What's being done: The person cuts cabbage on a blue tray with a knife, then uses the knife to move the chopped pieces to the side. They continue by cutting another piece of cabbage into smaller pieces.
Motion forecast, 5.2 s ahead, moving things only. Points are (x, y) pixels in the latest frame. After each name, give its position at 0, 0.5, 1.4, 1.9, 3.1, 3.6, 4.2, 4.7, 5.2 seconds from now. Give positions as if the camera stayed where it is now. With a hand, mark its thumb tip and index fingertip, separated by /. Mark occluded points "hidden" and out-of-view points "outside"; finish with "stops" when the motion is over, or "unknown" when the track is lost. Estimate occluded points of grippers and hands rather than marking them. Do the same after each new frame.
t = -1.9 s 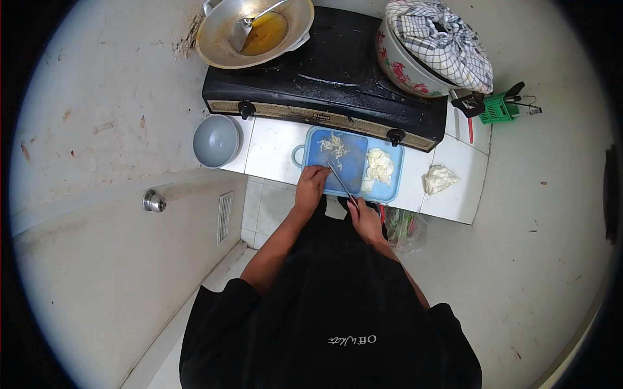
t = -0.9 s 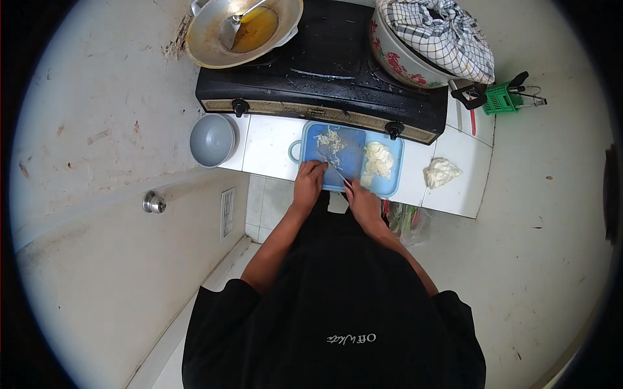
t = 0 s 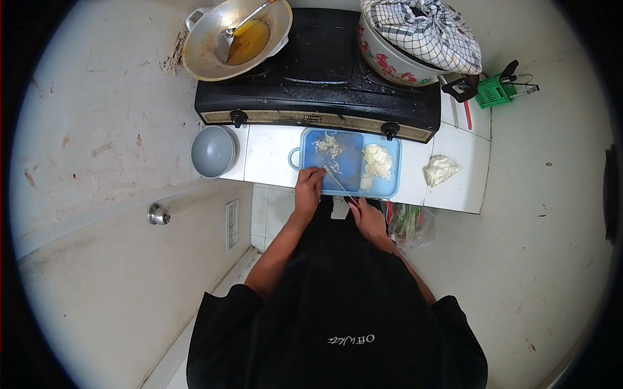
right hand: (351, 205)/(359, 204) (353, 200)/(361, 200) (349, 195)/(357, 195) (349, 199)/(357, 198) (347, 199)/(355, 200) (348, 201)/(356, 200) (346, 192)/(354, 191) (347, 203)/(354, 202) (344, 204)/(350, 202)

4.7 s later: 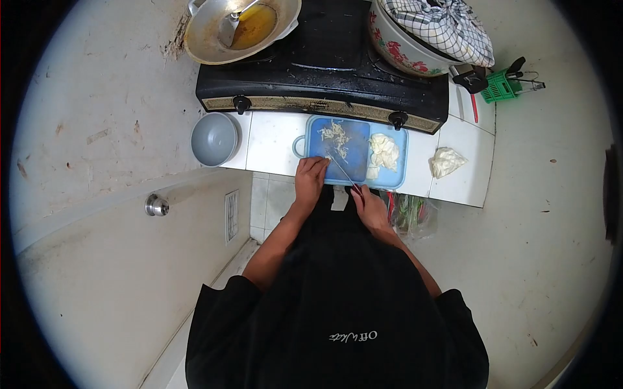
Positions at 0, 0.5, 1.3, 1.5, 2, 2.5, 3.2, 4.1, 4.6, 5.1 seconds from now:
right hand: (354, 193)/(360, 192) (350, 194)/(356, 192) (348, 188)/(356, 189) (353, 192)/(360, 193) (350, 197)/(357, 198) (348, 197)/(355, 198) (341, 185)/(351, 185) (347, 197)/(354, 199) (346, 195)/(354, 197) (346, 187)/(354, 189)

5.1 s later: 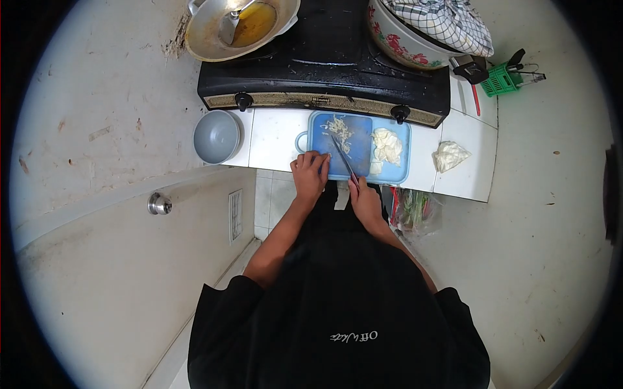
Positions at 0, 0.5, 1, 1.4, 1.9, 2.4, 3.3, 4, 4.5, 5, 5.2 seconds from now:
kitchen knife with red handle: (346, 160) (342, 170) (342, 172) (340, 166) (343, 166) (343, 167) (343, 167) (341, 172) (340, 163) (339, 172) (338, 172)

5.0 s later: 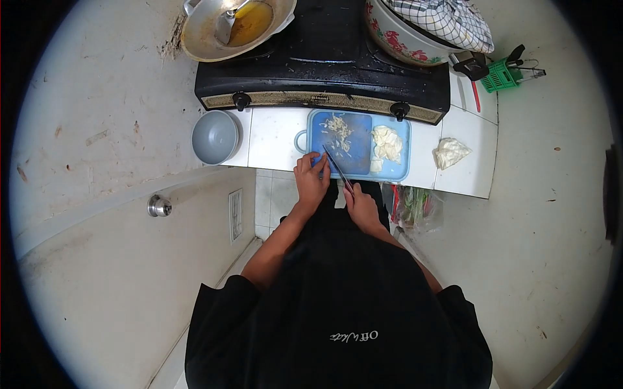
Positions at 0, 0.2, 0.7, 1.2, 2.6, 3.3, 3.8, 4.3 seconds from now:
kitchen knife with red handle: (339, 170) (338, 171) (337, 159) (344, 165) (404, 165) (379, 157) (366, 157) (364, 156)
square white cabbage piece: (377, 165) (377, 165) (377, 165) (377, 165) (381, 165) (341, 133) (334, 153) (332, 150)
left hand: (327, 165)/(325, 154) (327, 165)/(326, 154) (326, 164)/(326, 154) (327, 156)/(325, 152) (381, 173)/(382, 164) (345, 137)/(342, 134) (333, 160)/(334, 155) (329, 149)/(326, 145)
right hand: (344, 190)/(353, 192) (344, 190)/(352, 192) (342, 180)/(351, 181) (349, 187)/(357, 188) (397, 182)/(395, 185) (378, 176)/(378, 182) (366, 176)/(369, 180) (363, 174)/(366, 178)

